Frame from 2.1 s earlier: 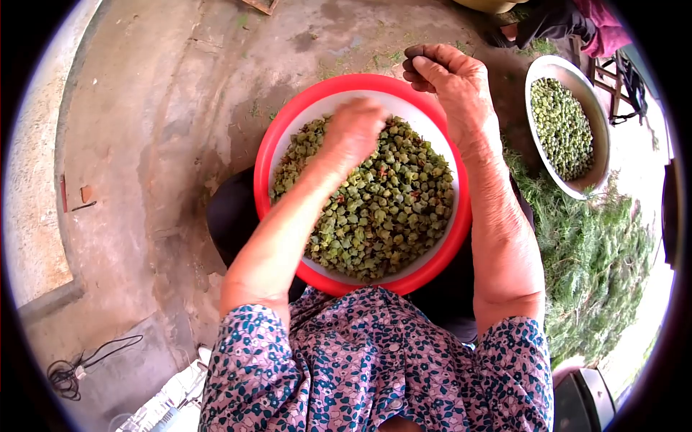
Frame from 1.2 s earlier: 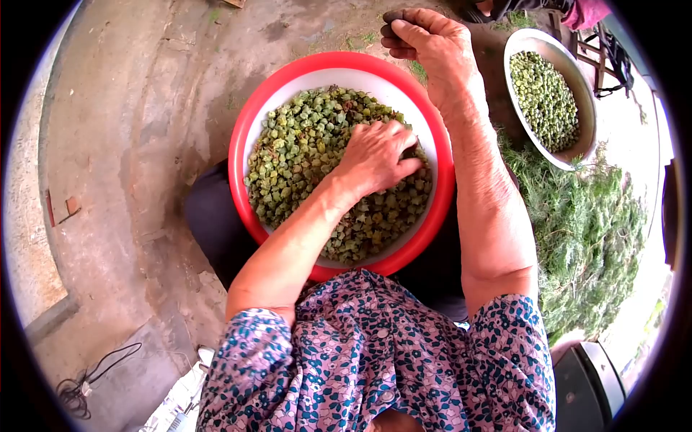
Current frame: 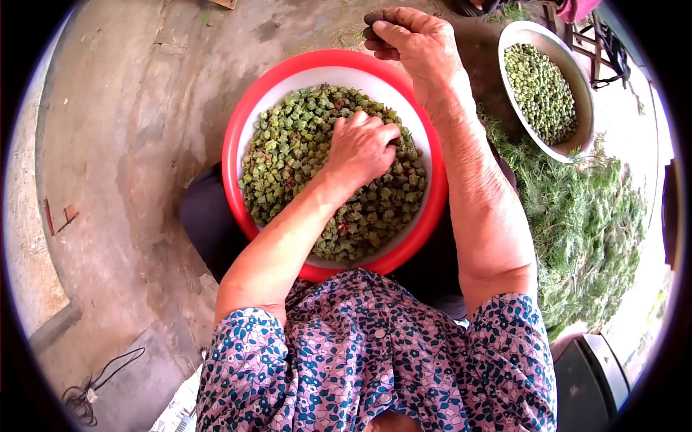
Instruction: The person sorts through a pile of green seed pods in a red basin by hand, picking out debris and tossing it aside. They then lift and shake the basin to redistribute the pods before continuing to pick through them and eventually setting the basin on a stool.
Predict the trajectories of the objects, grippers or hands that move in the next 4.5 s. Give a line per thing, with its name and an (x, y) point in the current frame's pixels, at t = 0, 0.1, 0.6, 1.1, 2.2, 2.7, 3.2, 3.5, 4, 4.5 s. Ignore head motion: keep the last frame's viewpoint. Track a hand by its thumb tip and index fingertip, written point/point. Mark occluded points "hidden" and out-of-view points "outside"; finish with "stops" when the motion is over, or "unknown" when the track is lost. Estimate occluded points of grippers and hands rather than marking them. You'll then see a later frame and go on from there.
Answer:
left hand: (386, 146)/(388, 136) (363, 153)/(368, 146) (409, 132)/(408, 130) (407, 138)/(403, 135) (306, 105)/(312, 102) (286, 106)/(294, 111) (181, 128)/(177, 125) (335, 99)/(331, 83) (355, 94)/(348, 58) (364, 85)/(362, 42)
right hand: (375, 21)/(366, 24) (378, 21)/(369, 22) (374, 20)/(362, 21) (367, 22)/(358, 23) (323, 111)/(312, 95) (309, 121)/(306, 107) (336, 70)/(328, 59) (349, 48)/(342, 38) (352, 25)/(343, 27) (356, 22)/(349, 25)

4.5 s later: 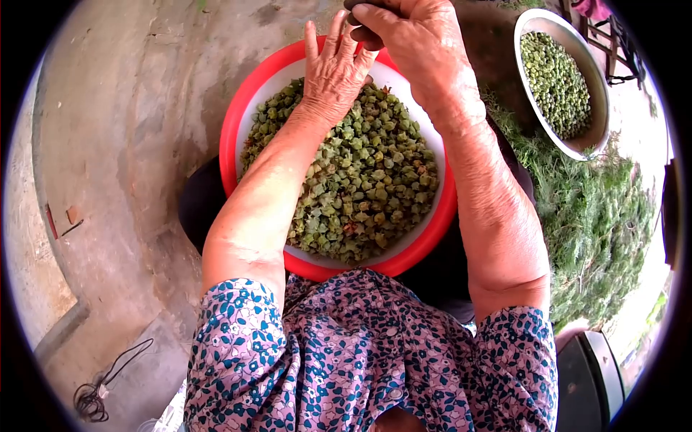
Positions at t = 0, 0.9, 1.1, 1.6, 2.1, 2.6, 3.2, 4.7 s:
left hand: (372, 72)/(370, 27) (300, 26)/(290, 33) (248, 27)/(243, 34) (383, 93)/(381, 82) (398, 110)/(400, 113) (359, 107)/(353, 113) (376, 123)/(374, 117) (280, 113)/(285, 108)
right hand: (365, 6)/(356, 10) (368, 3)/(360, 0) (370, 8)/outside outside outside outside outside (310, 135)/(289, 97)

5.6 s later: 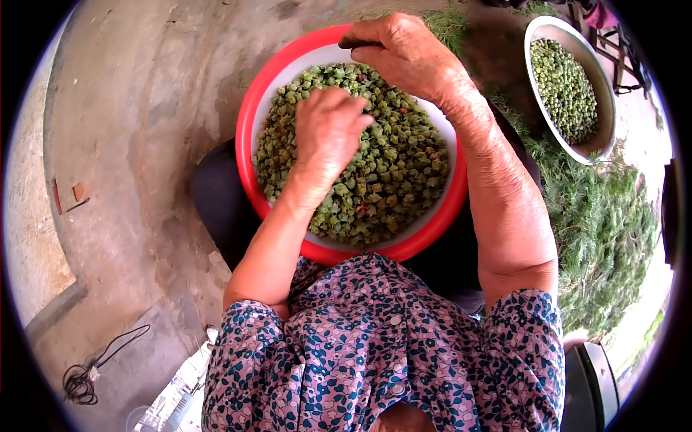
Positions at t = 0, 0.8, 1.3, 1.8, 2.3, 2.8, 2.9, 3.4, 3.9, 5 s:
red and white plastic basin of green seed pods: (351, 146) (351, 146) (351, 146) (351, 146) (358, 144) (371, 140) (369, 146) (343, 135) (336, 149) (354, 140)
left hand: (372, 120)/(366, 115) (384, 115)/(376, 115) (331, 92)/(336, 88) (253, 96)/(244, 82) (250, 129)/(248, 122) (245, 126)/(256, 123) (246, 135)/(256, 128) (203, 170)/(219, 160) (208, 185)/(225, 182) (239, 126)/(248, 123)
right hand: (356, 51)/(347, 36) (366, 55)/(358, 43) (349, 101)/(325, 73) (362, 40)/(359, 25) (462, 101)/(476, 71) (483, 130)/(485, 119) (478, 131)/(479, 119) (497, 138)/(490, 116) (474, 137)/(474, 118) (460, 115)/(475, 102)

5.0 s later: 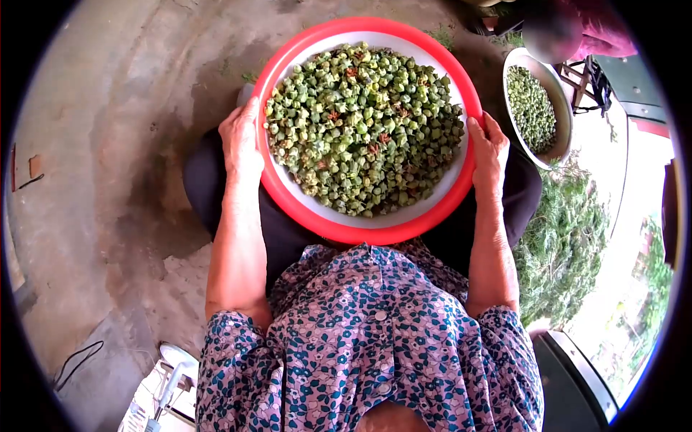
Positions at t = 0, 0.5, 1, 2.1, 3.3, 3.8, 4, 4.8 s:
left hand: (254, 97)/(259, 99) (257, 98)/(259, 95) (262, 102)/(256, 96) (265, 103)/(261, 97) (322, 131)/(316, 115) (336, 128)/(330, 109) (350, 135)/(349, 123) (318, 118)/(317, 100)
right hand: (469, 117)/(477, 109) (410, 178)/(410, 169) (392, 194)/(392, 191) (399, 210)/(397, 175) (373, 113)/(370, 100) (375, 117)/(378, 109) (357, 135)/(355, 131) (478, 106)/(477, 91)

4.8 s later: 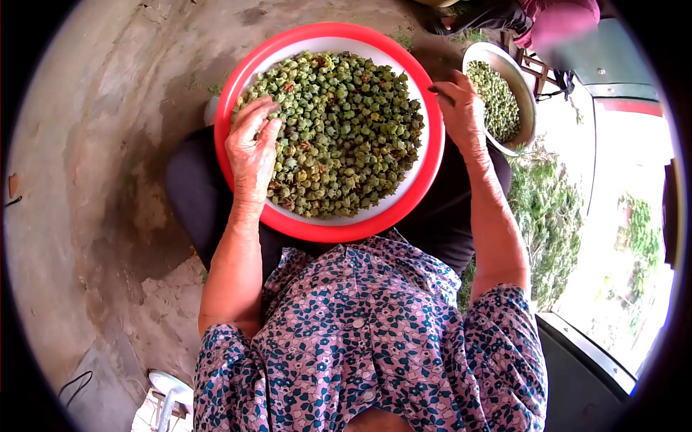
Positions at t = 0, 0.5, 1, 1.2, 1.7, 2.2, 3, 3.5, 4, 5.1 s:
left hand: (278, 122)/(276, 104) (255, 126)/(252, 115) (259, 127)/(257, 114) (261, 127)/(259, 116) (272, 131)/(271, 120) (274, 129)/(273, 118) (304, 125)/(295, 95) (306, 126)/(304, 101) (237, 109)/(237, 98) (295, 139)/(299, 129)
right hand: (435, 98)/(434, 83) (402, 114)/(402, 95) (323, 129)/(320, 119) (357, 147)/(351, 140) (357, 129)/(345, 133) (337, 119)/(330, 115) (329, 121)/(330, 115) (436, 86)/(434, 78) (316, 195)/(300, 190) (316, 130)/(312, 135)

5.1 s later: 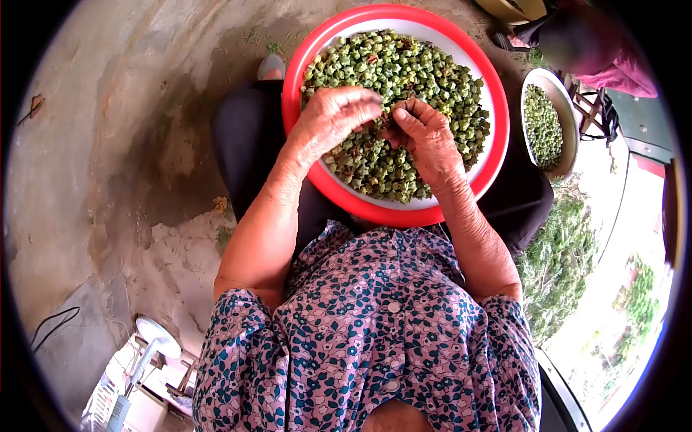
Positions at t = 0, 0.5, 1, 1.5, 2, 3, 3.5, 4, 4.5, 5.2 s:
left hand: (376, 111)/(379, 102) (377, 111)/(379, 103) (368, 99)/(369, 86) (376, 108)/(380, 95) (394, 139)/(399, 125) (422, 168)/(421, 141) (310, 109)/(284, 77) (310, 107)/(284, 76) (306, 107)/(283, 83) (370, 90)/(360, 82)
right hand: (398, 108)/(392, 112) (463, 93)/(456, 94) (426, 143)/(426, 133) (398, 168)/(403, 168) (445, 116)/(451, 113) (495, 125)/(491, 120) (470, 114)/(478, 104) (449, 81)/(452, 78) (511, 138)/(517, 128) (488, 137)/(511, 118)

